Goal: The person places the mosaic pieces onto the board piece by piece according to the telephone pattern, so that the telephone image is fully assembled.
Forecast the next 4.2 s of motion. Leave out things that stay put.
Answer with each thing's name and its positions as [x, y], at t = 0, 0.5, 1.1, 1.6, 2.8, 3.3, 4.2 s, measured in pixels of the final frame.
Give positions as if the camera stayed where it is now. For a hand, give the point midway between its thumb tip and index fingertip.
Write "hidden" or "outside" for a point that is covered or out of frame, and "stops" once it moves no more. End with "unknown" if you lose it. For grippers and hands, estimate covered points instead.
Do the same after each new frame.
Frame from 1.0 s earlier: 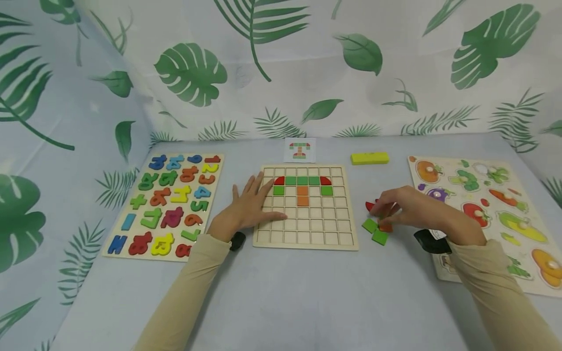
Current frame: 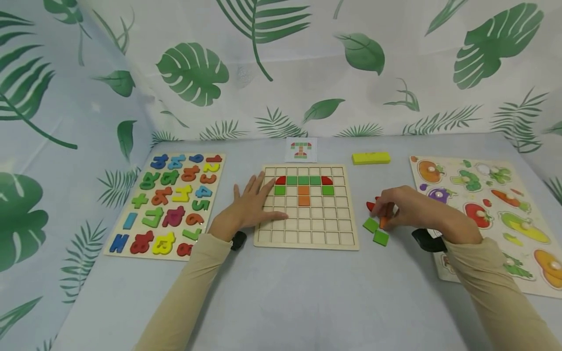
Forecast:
orange square tile: [384, 222] [378, 209] [328, 198] [306, 208] stops
right hand: [387, 224] [380, 215] [337, 201] [314, 208] [310, 211] [310, 212] [330, 205]

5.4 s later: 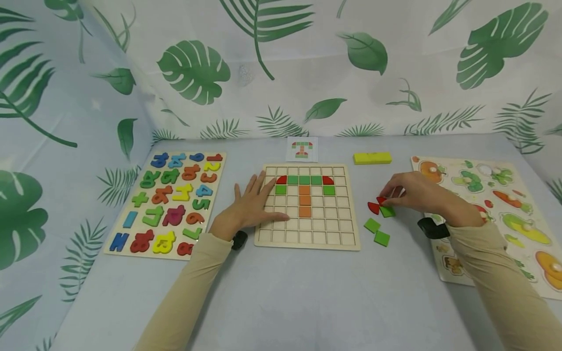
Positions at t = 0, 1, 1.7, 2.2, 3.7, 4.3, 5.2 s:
red quarter-circle tile: [382, 200] [384, 199] [368, 190] [332, 200] [317, 211] stops
right hand: [390, 203] [391, 202] [374, 195] [339, 203] [323, 210] [322, 211] [367, 199]

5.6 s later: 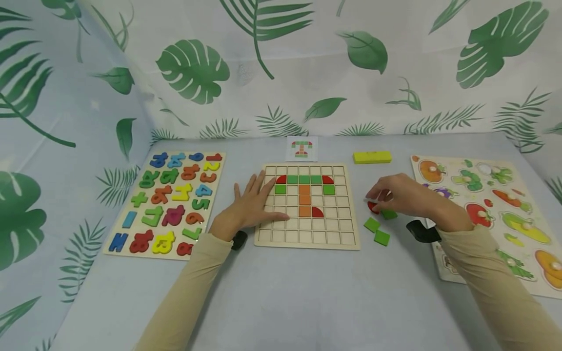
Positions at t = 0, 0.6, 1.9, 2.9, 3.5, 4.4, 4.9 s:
red quarter-circle tile: [373, 207] [372, 206] [346, 196] [291, 206] [292, 212] stops
right hand: [379, 205] [379, 207] [349, 201] [298, 208] [300, 211] stops

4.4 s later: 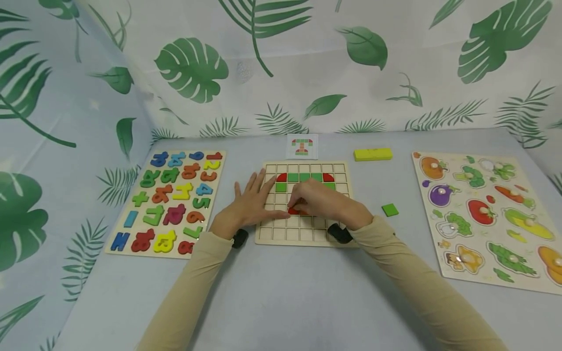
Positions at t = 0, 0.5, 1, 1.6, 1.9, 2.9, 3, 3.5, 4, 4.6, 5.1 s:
green square tile: [390, 210] [390, 210] [390, 210] [390, 210] [390, 210] [387, 209] [377, 205] [306, 200] [294, 219] stops
right hand: [300, 210] [300, 212] [302, 206] [349, 198] [382, 206] [395, 209] [384, 206] [319, 202] [301, 217] [298, 219] [297, 220]

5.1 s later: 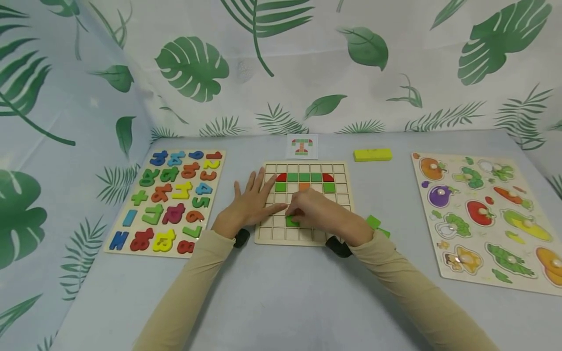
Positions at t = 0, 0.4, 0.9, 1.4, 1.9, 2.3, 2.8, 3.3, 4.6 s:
green square tile: [373, 222] [373, 222] [373, 222] [373, 222] [372, 222] [374, 221] [373, 218] [355, 209] [306, 222]
right hand: [297, 220] [299, 220] [309, 219] [366, 220] [376, 226] [379, 222] [377, 220] [361, 211] [313, 221]

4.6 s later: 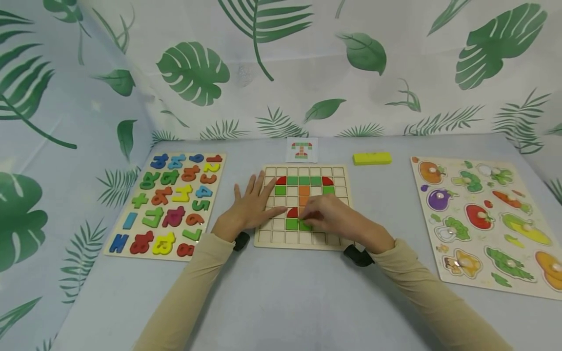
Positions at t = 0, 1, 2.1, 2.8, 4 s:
right hand: [311, 224] [314, 224] [354, 225] [387, 241] [388, 239]

